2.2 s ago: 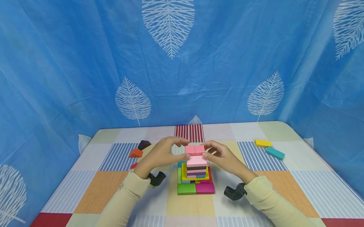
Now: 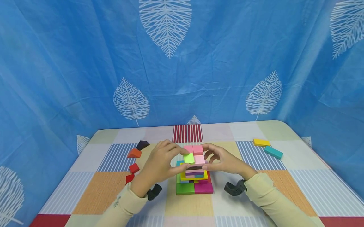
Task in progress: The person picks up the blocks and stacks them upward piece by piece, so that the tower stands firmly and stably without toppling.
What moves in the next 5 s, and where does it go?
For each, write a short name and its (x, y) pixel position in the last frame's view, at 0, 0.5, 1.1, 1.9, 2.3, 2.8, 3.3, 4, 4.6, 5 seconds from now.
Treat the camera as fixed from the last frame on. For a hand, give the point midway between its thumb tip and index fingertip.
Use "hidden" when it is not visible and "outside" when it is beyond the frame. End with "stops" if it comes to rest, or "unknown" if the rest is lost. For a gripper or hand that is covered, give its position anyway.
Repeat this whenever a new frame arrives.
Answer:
green square block: (146, 176) (146, 176) (146, 176) (146, 175) (156, 164) (179, 149) (200, 154) stops
left hand: (189, 161) (190, 160) (170, 154) (147, 176) (159, 166) (182, 151) (202, 156) (193, 153) (187, 155) (169, 150)

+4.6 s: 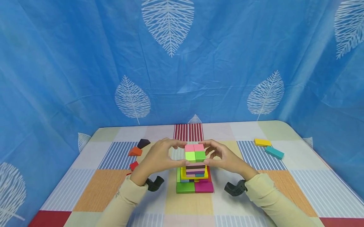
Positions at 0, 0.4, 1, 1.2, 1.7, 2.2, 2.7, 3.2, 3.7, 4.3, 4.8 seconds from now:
red square block: (134, 166) (134, 166) (134, 167) (135, 166) (157, 151) (181, 141) (189, 146) stops
green square block: (142, 185) (142, 185) (142, 185) (142, 185) (142, 185) (142, 185) (142, 185) (142, 185) (142, 185) (141, 185) (150, 178)
left hand: (188, 154) (170, 149) (134, 166) (136, 168) (158, 154) (183, 143) (191, 147) (186, 143) (168, 159) (143, 187) (152, 182)

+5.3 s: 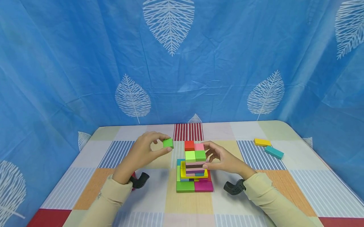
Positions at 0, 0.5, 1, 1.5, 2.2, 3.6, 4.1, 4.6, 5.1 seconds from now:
green square block: (168, 143) (196, 140) (200, 143) stops
red square block: (134, 175) (134, 175) (134, 175) (134, 175) (134, 175) (137, 168) (159, 157) (177, 155) (187, 155)
left hand: (172, 146) (199, 141) (203, 145) (200, 145) (163, 149) (137, 171) (158, 160) (176, 156) (185, 156)

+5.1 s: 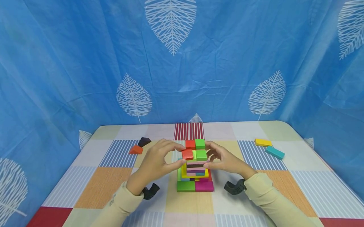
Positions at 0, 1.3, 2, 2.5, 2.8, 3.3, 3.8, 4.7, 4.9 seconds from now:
magenta square block: (131, 185) (131, 185) (131, 185) (138, 185) (151, 170) (175, 148) (200, 148) (202, 152) (202, 152)
left hand: (186, 156) (174, 155) (132, 183) (138, 186) (151, 174) (175, 151) (199, 149) (191, 148) (189, 149)
right hand: (202, 157) (202, 157) (202, 157) (202, 157) (202, 157) (202, 157) (202, 157) (203, 151) (204, 146)

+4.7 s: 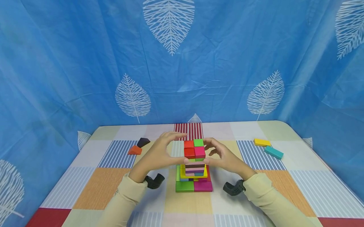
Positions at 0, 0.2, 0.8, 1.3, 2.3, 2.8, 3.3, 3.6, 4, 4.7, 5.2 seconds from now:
teal rectangular block: (274, 153) (274, 153) (274, 153) (274, 153) (274, 153) (274, 153) (274, 152) (271, 148) (254, 141) (218, 136) (199, 138)
left hand: (189, 148) (188, 149) (189, 151) (190, 151) (192, 154) (192, 154) (192, 154) (191, 155) (192, 155) (192, 159) (192, 160)
right hand: (202, 151) (203, 147) (202, 148) (203, 149) (258, 132) (284, 150) (283, 157) (279, 152) (261, 144) (226, 139) (208, 140)

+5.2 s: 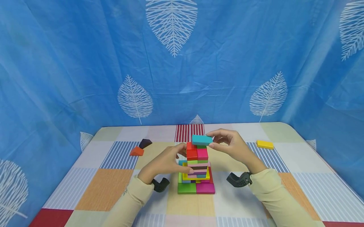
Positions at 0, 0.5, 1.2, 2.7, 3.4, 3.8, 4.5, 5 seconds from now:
yellow rectangular block: (265, 144) (265, 144) hidden (263, 146) (243, 134) (231, 130) (203, 152) (198, 153)
right hand: (210, 141) (204, 143) (233, 128) (271, 148) (250, 136) (240, 133) (213, 153) (207, 155)

